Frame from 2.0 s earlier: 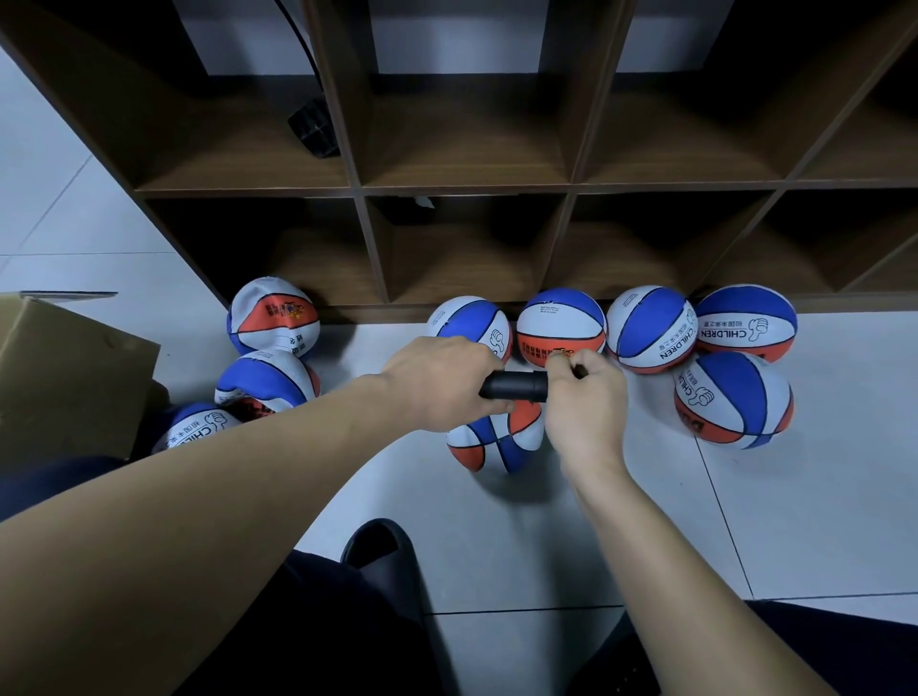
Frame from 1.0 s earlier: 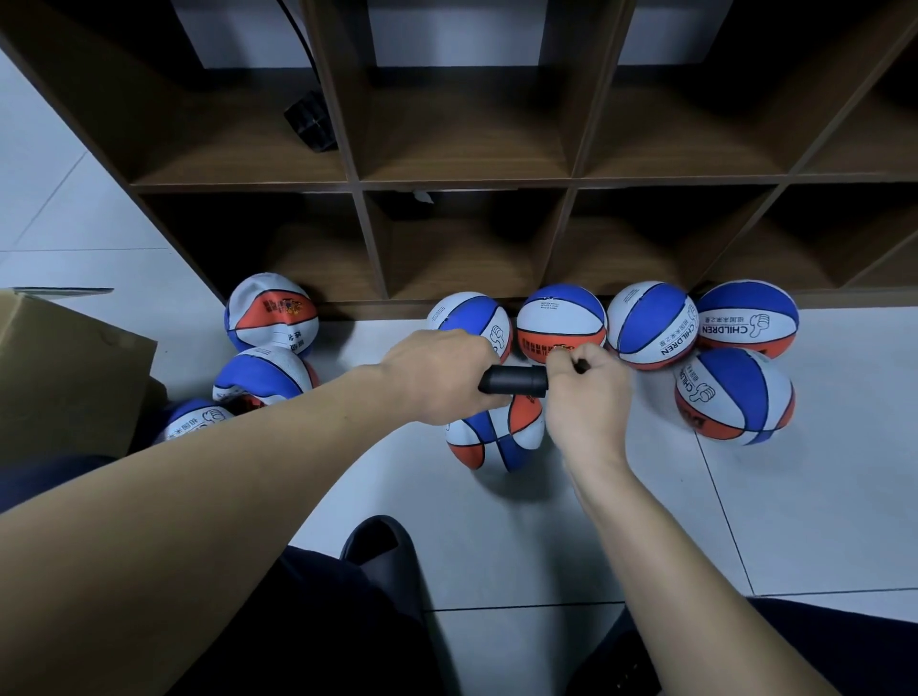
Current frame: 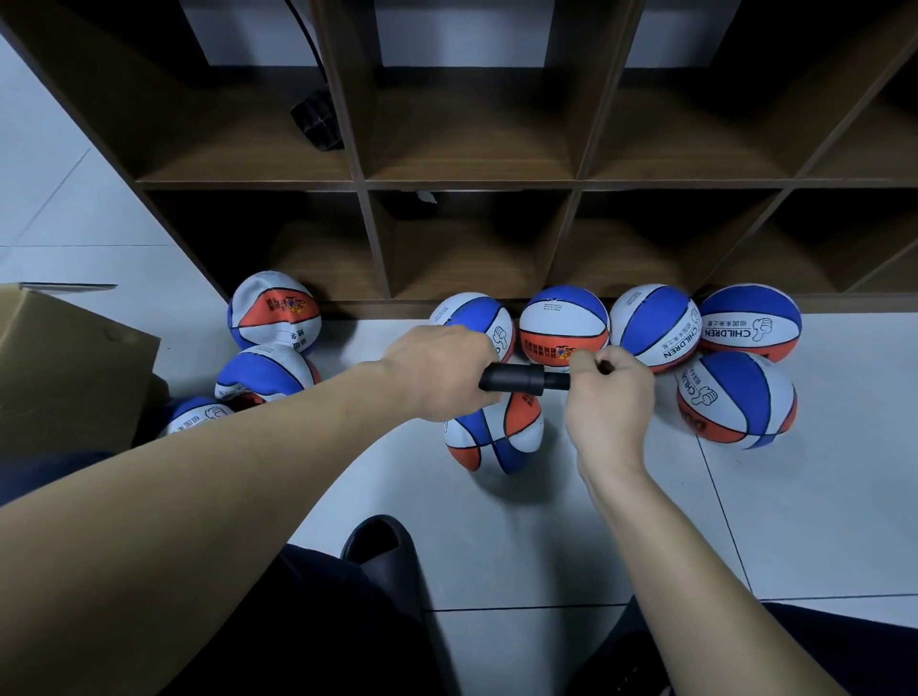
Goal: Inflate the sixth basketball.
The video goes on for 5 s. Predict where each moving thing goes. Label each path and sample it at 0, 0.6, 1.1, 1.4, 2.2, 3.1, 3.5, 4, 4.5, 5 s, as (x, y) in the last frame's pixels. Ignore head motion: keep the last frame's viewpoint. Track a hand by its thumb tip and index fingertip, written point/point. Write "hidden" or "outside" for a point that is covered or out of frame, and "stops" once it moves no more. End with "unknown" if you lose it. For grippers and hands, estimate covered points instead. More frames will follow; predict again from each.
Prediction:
black hand pump with hose: (509, 377) (495, 366) (509, 375) (515, 385) (512, 372) (504, 360) (515, 376) (507, 363) (513, 375) (514, 379)
left hand: (496, 382)/(465, 383) (478, 377)/(449, 372) (494, 380)/(466, 380) (505, 389)/(475, 387) (496, 378)/(467, 380) (493, 367)/(459, 367) (507, 383)/(472, 381) (496, 376)/(465, 371) (507, 385)/(473, 383) (505, 398)/(474, 390)
right hand: (583, 359)/(590, 383) (611, 357)/(626, 379) (586, 359)/(595, 381) (562, 358)/(569, 386) (600, 355)/(615, 379) (629, 349)/(641, 378) (579, 354)/(585, 380) (611, 342)/(617, 366) (591, 354)/(597, 379) (575, 354)/(585, 381)

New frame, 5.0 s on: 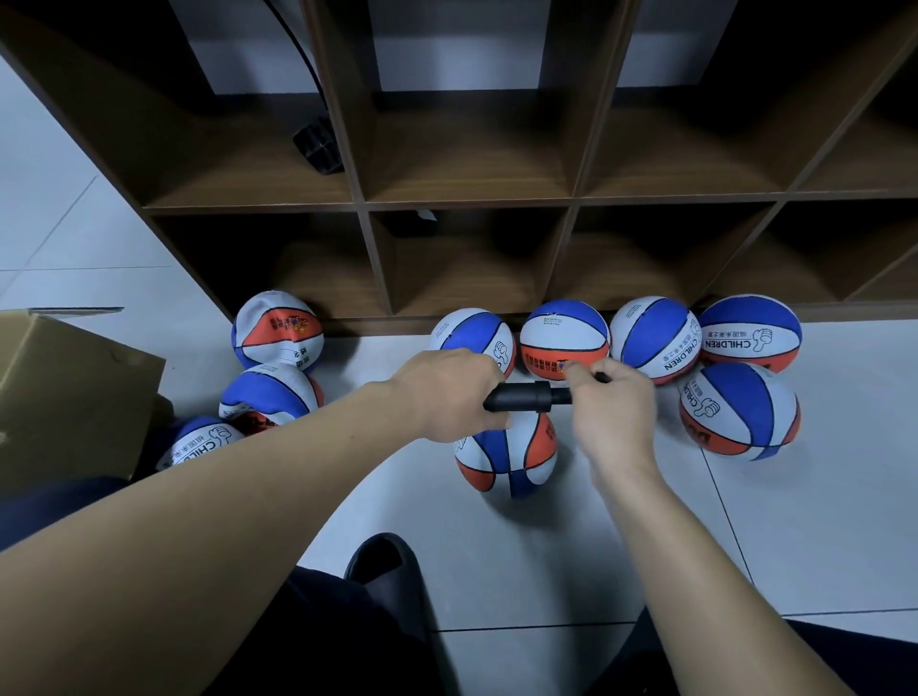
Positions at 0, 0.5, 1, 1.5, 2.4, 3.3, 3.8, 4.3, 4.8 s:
left hand: (505, 415)/(474, 407) (495, 404)/(464, 402) (508, 424)/(477, 418) (496, 401)/(467, 399) (499, 409)/(472, 401) (509, 413)/(479, 408) (487, 401)/(456, 397) (503, 408)/(472, 407) (500, 412)/(473, 405)
right hand: (574, 370)/(584, 397) (602, 372)/(613, 398) (558, 378)/(565, 408) (627, 366)/(639, 392) (595, 358)/(601, 389) (560, 374)/(568, 400) (634, 356)/(640, 385) (580, 371)/(586, 399) (581, 368)/(592, 396)

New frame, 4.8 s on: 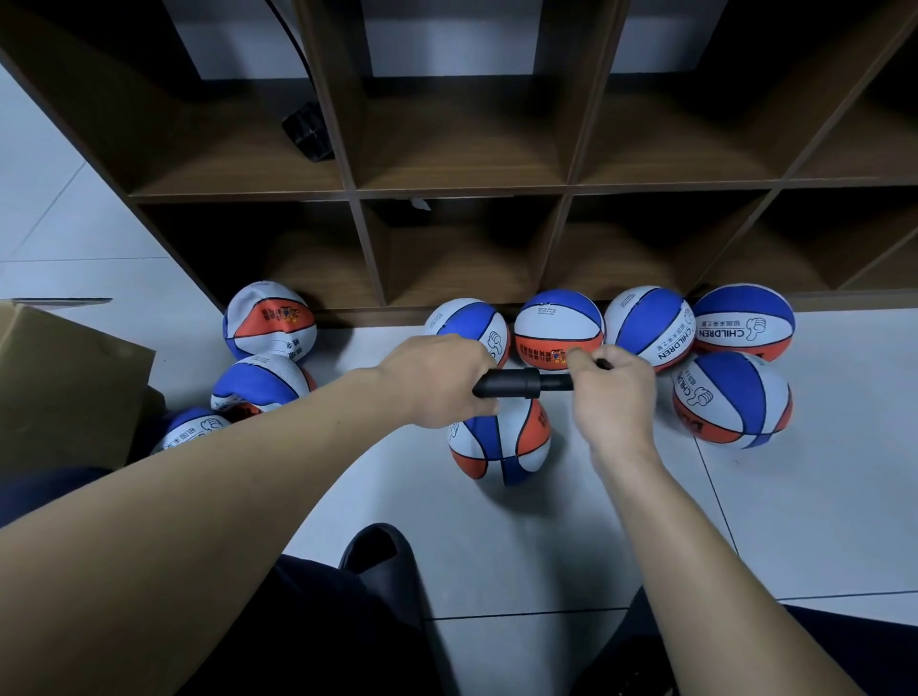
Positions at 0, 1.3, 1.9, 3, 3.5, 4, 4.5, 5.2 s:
black hand pump with hose: (505, 383) (493, 375) (498, 384) (493, 384) (501, 393) (485, 377) (490, 385) (498, 385)
left hand: (493, 400)/(466, 394) (478, 388)/(449, 385) (490, 395)/(457, 392) (484, 394)/(455, 391) (497, 402)/(464, 399) (472, 388)/(445, 385) (480, 391)/(451, 389) (484, 401)/(457, 393)
right hand: (575, 356)/(585, 384) (592, 349)/(606, 377) (579, 358)/(582, 385) (602, 355)/(614, 386) (540, 354)/(543, 389) (603, 350)/(620, 380) (572, 357)/(575, 390) (562, 349)/(572, 385)

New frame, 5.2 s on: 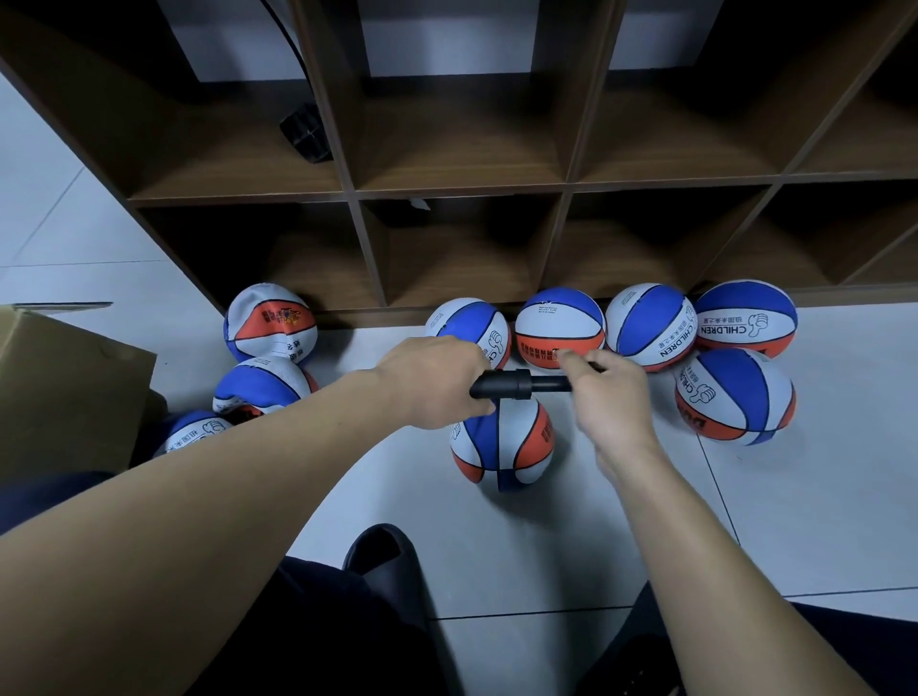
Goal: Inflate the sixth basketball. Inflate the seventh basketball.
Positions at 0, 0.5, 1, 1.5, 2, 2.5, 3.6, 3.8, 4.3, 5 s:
black hand pump with hose: (499, 385) (490, 382) (499, 389) (486, 349) (453, 340) (428, 359) (480, 406) (487, 409) (468, 361) (471, 310)
blue, white and orange basketball: (502, 439) (502, 439) (502, 439) (502, 439) (486, 422) (499, 442) (503, 468) (506, 468) (517, 464) (618, 413)
left hand: (486, 401)/(458, 394) (476, 392)/(452, 387) (494, 400)/(464, 397) (490, 371)/(460, 372) (461, 364)/(429, 369) (425, 385)/(410, 389) (476, 432)/(461, 437) (473, 434)/(466, 439) (461, 384)/(447, 392) (470, 346)/(442, 341)
right hand: (564, 348)/(573, 385) (594, 356)/(593, 377) (542, 343)/(537, 382) (580, 307)/(545, 336) (480, 408)/(498, 376) (465, 456)/(510, 388) (470, 498)/(493, 411) (472, 498)/(499, 410) (491, 496)/(513, 406) (592, 445)/(635, 368)

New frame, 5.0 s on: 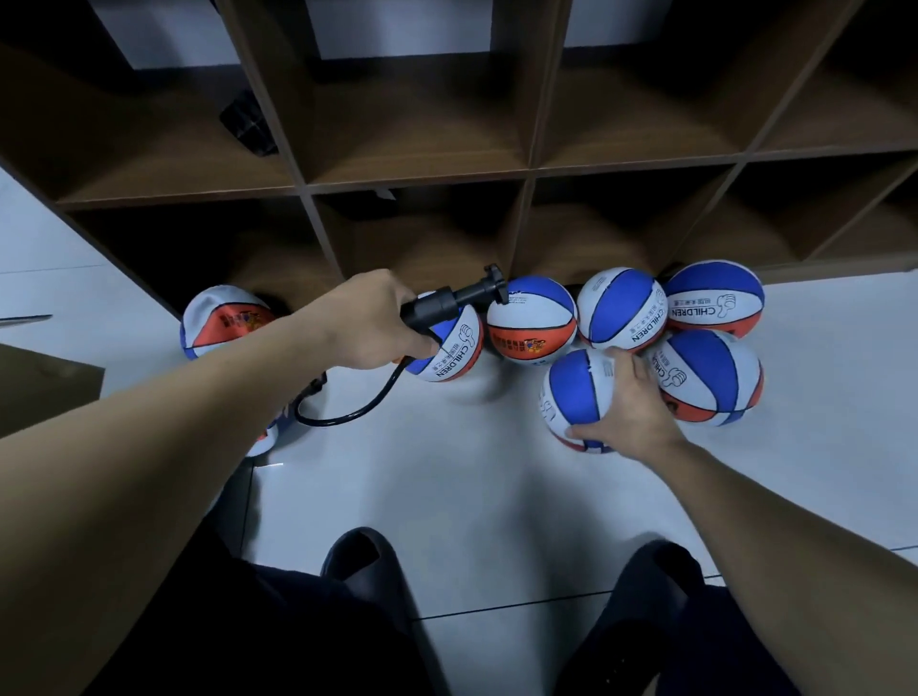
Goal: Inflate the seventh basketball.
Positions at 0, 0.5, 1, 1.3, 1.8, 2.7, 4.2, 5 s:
black hand pump with hose: (432, 309) (433, 321) (182, 324) (18, 405) (9, 447) (67, 422) (363, 376) (389, 345)
deflated blue, white and orange basketball: (161, 550) (161, 550) (161, 550) (161, 550) (154, 574) (182, 579) (419, 478) (457, 446)
left hand: (432, 346)/(403, 343) (431, 358)/(407, 352) (198, 364)/(147, 365) (45, 449)/(3, 459) (26, 495)/outside (77, 473)/(39, 477) (362, 404)/(332, 408) (424, 382)/(407, 372)
right hand: (566, 437)/(606, 357) (585, 411)/(609, 342) (368, 376)/(368, 356) (180, 518)/(192, 480) (123, 600)/(156, 517) (198, 581)/(205, 559) (390, 484)/(413, 429) (433, 421)/(468, 376)

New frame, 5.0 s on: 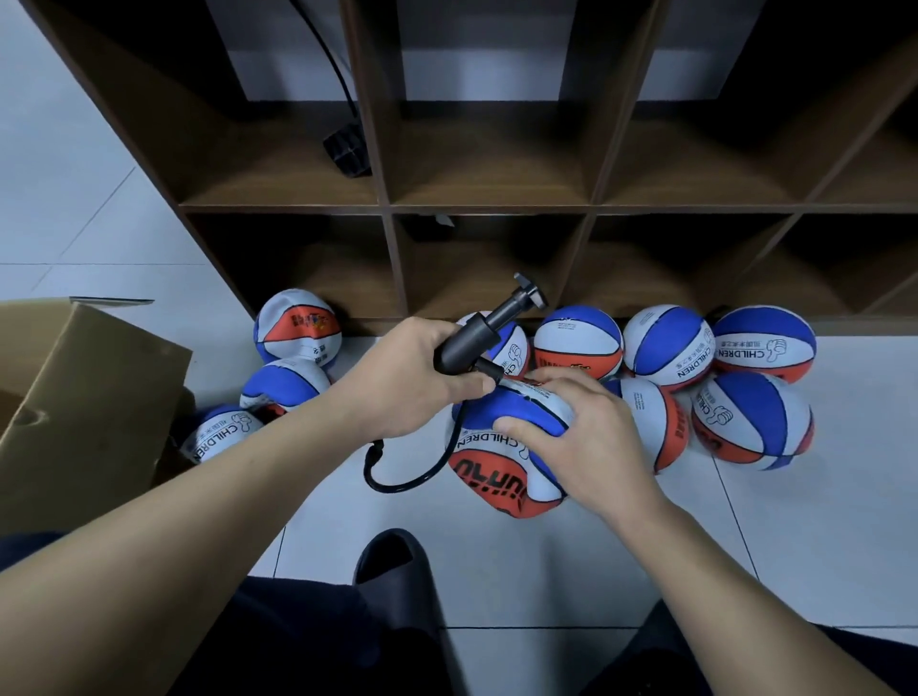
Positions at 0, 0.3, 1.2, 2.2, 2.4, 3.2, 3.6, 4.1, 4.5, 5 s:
black hand pump with hose: (468, 344) (458, 349) (470, 359) (480, 382) (469, 375) (484, 412) (470, 440) (483, 433) (487, 436) (481, 429)
deflated blue, white and orange basketball: (514, 448) (506, 448) (506, 458) (511, 448) (506, 457) (513, 486) stops
left hand: (498, 379)/(478, 371) (484, 381)/(470, 377) (477, 385)/(459, 385) (487, 407)/(471, 403) (479, 396)/(460, 392) (475, 426)/(457, 424) (456, 452)/(438, 452) (470, 436)/(445, 443) (479, 435)/(454, 437) (468, 435)/(437, 439)
right hand: (498, 418)/(527, 384) (490, 416)/(518, 388) (476, 414)/(512, 415) (473, 425)/(506, 419) (483, 445)/(499, 424) (574, 370)/(542, 402) (574, 396)/(582, 437) (565, 390)/(570, 435) (525, 400)/(524, 435) (605, 389)/(610, 429)

